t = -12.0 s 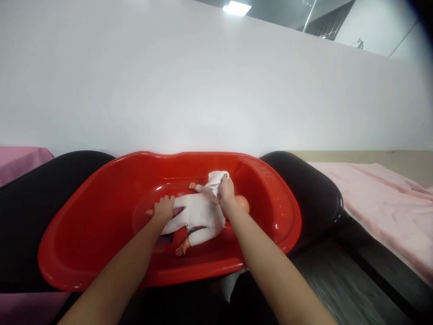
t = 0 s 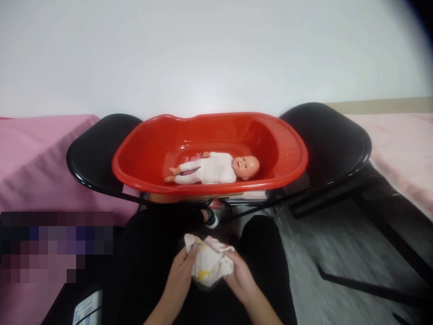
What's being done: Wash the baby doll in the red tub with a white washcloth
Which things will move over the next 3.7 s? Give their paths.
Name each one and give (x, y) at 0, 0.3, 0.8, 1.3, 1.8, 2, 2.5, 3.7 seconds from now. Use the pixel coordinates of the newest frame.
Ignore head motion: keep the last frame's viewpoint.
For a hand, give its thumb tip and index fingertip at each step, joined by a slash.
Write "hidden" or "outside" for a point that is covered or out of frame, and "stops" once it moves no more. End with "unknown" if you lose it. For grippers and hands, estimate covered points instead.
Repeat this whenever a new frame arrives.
white patterned washcloth: (208, 260) (208, 261) (193, 267) (201, 250) (213, 252) (212, 253) (210, 245) (209, 241)
left hand: (198, 243)/(203, 242) (181, 239)/(187, 239) (177, 238)/(179, 236) (177, 254)/(180, 242) (177, 259)/(188, 249) (177, 253)/(187, 246) (174, 246)/(181, 238) (179, 233)/(180, 233)
right hand: (225, 250)/(218, 244) (243, 243)/(225, 239) (211, 268)/(207, 244) (227, 249)/(226, 239) (244, 259)/(240, 250) (238, 261)/(235, 249) (238, 252)/(235, 246) (236, 230)/(232, 232)

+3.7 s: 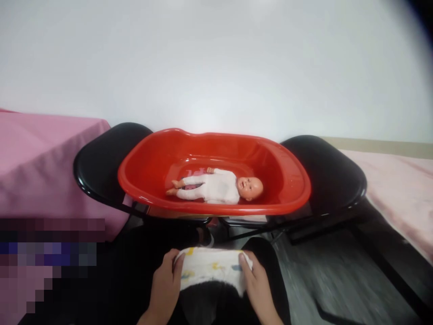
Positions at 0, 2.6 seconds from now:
white patterned washcloth: (212, 268) (216, 211)
left hand: (182, 256)/(180, 256) (207, 218)/(214, 204)
right hand: (241, 257)/(236, 259) (236, 215)/(226, 202)

